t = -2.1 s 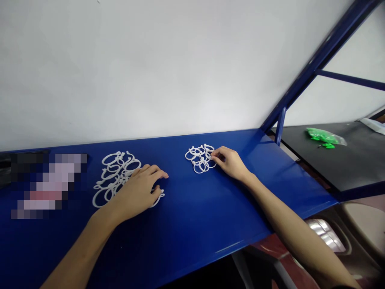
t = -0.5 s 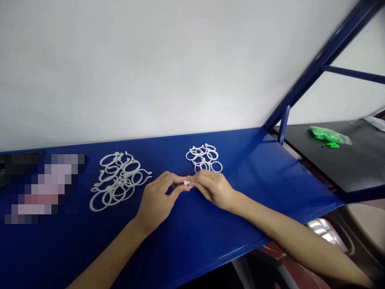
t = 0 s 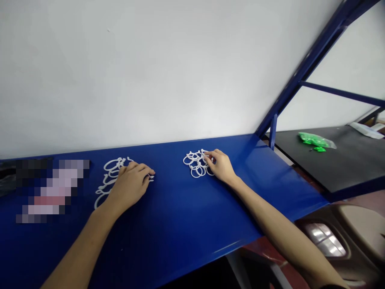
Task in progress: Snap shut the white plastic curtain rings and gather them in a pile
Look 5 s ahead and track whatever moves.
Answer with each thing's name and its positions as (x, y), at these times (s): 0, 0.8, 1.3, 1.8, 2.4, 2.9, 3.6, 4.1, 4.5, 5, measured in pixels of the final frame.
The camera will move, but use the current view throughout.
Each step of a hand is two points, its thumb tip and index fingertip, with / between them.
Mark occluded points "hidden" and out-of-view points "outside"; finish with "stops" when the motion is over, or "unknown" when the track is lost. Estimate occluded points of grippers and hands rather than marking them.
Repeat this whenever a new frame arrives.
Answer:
white plastic curtain ring: hidden (170, 183) (180, 187) (181, 184) (182, 181) (178, 188) (183, 188) (215, 159) (215, 161) (214, 162)
white plastic curtain ring: hidden (161, 194) (173, 194) (174, 191) (172, 187) (171, 180) (170, 179) (172, 180) (171, 182) (171, 187)
left hand: (148, 176)/(154, 176) (168, 175)/(164, 180) (178, 184)/(174, 189) (182, 190)/(180, 185) (179, 188)/(174, 185) (182, 193)/(175, 177) (178, 185)/(180, 195) (173, 180)/(180, 173) (165, 182)/(176, 175) (172, 186)/(178, 186)
right hand: (205, 157)/(203, 155) (191, 176)/(188, 170) (185, 187)/(186, 188) (187, 184)/(186, 184) (188, 184)/(184, 179) (186, 191)/(180, 189) (188, 191)/(186, 195) (211, 156)/(211, 157) (215, 158)/(214, 159) (217, 154)/(217, 155)

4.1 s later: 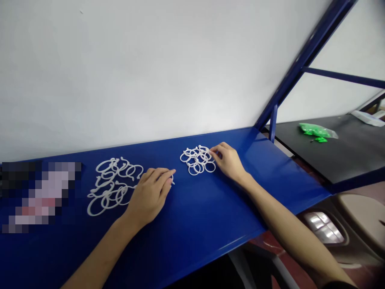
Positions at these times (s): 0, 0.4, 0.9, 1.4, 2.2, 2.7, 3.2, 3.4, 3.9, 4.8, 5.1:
white plastic curtain ring: (168, 180) (167, 182) (168, 187) (179, 188) (180, 191) (196, 159) (193, 156) hidden hidden hidden hidden
white plastic curtain ring: (135, 172) (135, 172) (135, 172) (135, 172) (135, 172) (135, 170) (135, 167) (141, 165) (168, 184) (173, 187) (196, 158)
left hand: (169, 180)/(176, 171) (162, 182)/(173, 173) (169, 185)/(175, 185) (174, 182)/(172, 186) (174, 186)/(175, 191) (138, 173)/(146, 167) (138, 171)/(140, 172) (146, 170)/(150, 168) (166, 177)/(172, 174) (172, 185)/(181, 184) (151, 171)/(155, 159)
right hand: (209, 152)/(209, 153) (213, 154)/(212, 155) (215, 150)/(216, 151) (183, 191)/(186, 183) (186, 191)/(186, 196) (192, 157)/(189, 158) (189, 155)/(188, 156) (184, 164)/(180, 164) (173, 183)/(172, 179) (178, 187)/(176, 191) (192, 160)/(189, 160)

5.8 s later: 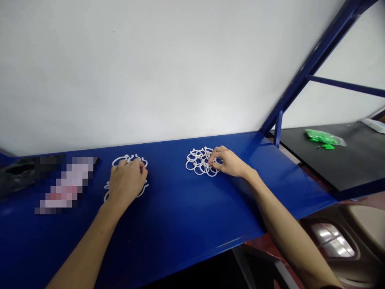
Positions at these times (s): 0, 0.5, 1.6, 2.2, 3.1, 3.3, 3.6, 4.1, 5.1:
white plastic curtain ring: (140, 162) (145, 163) (183, 178) (183, 181) (184, 175) (207, 157) (210, 155) hidden hidden
white plastic curtain ring: (120, 161) (120, 161) (120, 161) (120, 161) (120, 161) (120, 161) (122, 161) (155, 159) (180, 180)
left hand: (144, 167)/(143, 169) (150, 165)/(151, 164) (182, 175)/(181, 175) (181, 178)/(182, 185) (178, 175)/(179, 174) (148, 162)/(147, 154) (142, 167)/(143, 163) (156, 164)/(149, 163) (178, 178)/(180, 186)
right hand: (210, 164)/(209, 165) (208, 158)/(206, 159) (185, 175)/(184, 173) (188, 182)/(175, 175) (189, 173)/(188, 175) (202, 153)/(203, 155) (205, 152)/(205, 154) (191, 165)/(189, 164) (187, 182)/(179, 172)

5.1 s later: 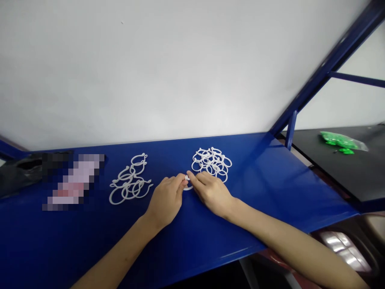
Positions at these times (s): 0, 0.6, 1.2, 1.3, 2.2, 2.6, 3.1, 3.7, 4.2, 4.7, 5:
white plastic curtain ring: (187, 182) (208, 160) (222, 153) (222, 153) hidden hidden hidden hidden hidden hidden hidden
white plastic curtain ring: (139, 160) (138, 161) (137, 162) (137, 161) (188, 171) (187, 179) (188, 183) (231, 151) (230, 159) hidden hidden
white plastic curtain ring: (137, 169) (137, 169) (137, 169) (137, 169) (137, 169) (137, 169) (137, 169) (137, 169) (145, 160) (180, 175) (189, 181)
left hand: (185, 180)/(186, 188) (156, 163)/(160, 158) (141, 161)/(139, 166) (140, 161)/(138, 165) (190, 184)/(194, 181) (183, 175)/(186, 178) (181, 181)/(185, 183) (142, 166)/(140, 162) (141, 157)/(136, 160) (178, 171)/(175, 168) (188, 178)/(186, 177)
right hand: (194, 184)/(185, 173) (206, 163)/(199, 156) (221, 149)/(220, 150) (221, 150)/(219, 150) (196, 175)/(193, 169) (194, 181)/(189, 178) (193, 188)/(187, 185) (229, 146)/(227, 147) (228, 158)/(225, 157) (203, 168)/(202, 163) (193, 179)/(188, 178)

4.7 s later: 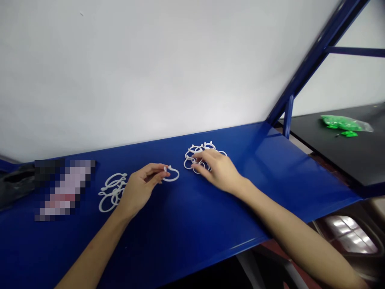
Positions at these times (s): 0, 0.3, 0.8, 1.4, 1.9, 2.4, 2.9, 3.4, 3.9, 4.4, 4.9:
white plastic curtain ring: (170, 174) (179, 180) (181, 184) (208, 157) (208, 156) hidden hidden hidden hidden hidden hidden
white plastic curtain ring: hidden hidden hidden hidden (141, 181) (164, 180) (176, 186) (174, 186) (182, 180) (179, 175) (174, 179)
white plastic curtain ring: hidden hidden hidden hidden (135, 175) (161, 170) (172, 177) (169, 178) (167, 187) (143, 168) (152, 170)
left hand: (168, 171)/(166, 168) (177, 178)/(177, 176) (176, 181)/(180, 182) (132, 182)/(142, 174) (142, 174)/(141, 177) (154, 166)/(152, 170) (171, 174)/(167, 179) (166, 173)/(164, 175) (166, 176)/(176, 176) (161, 172)/(168, 170) (170, 170)/(172, 172)
right hand: (193, 166)/(192, 160) (182, 178)/(178, 177) (184, 186)/(181, 185) (207, 162)/(204, 162) (205, 161)/(204, 162) (183, 181)/(181, 172) (181, 183)/(180, 180) (178, 188)/(180, 186) (181, 174)/(181, 173) (182, 173)/(186, 175) (179, 182)/(181, 172)

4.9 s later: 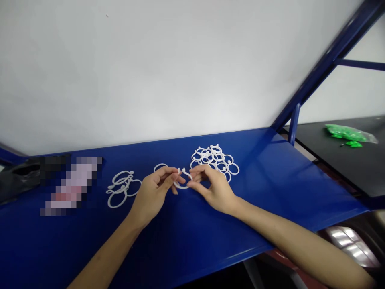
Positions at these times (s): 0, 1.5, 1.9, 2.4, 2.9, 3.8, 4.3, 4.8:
white plastic curtain ring: (183, 180) (227, 155) (227, 153) hidden hidden hidden hidden hidden
white plastic curtain ring: (161, 170) (160, 169) (162, 178) (175, 181) (182, 188) (187, 195) (206, 158) (208, 147)
left hand: (179, 171)/(180, 173) (163, 172)/(164, 170) (157, 173)/(170, 164) (173, 174)/(170, 177) (180, 177)/(184, 179) (185, 182)/(187, 185) (169, 171)/(172, 168) (134, 185)/(149, 177)
right hand: (188, 184)/(190, 174) (225, 151)/(223, 151) (224, 147)/(222, 148) (200, 173)/(194, 168) (191, 186)/(192, 186) (195, 189)/(190, 193) (203, 157)/(201, 158) (206, 145)/(204, 146)

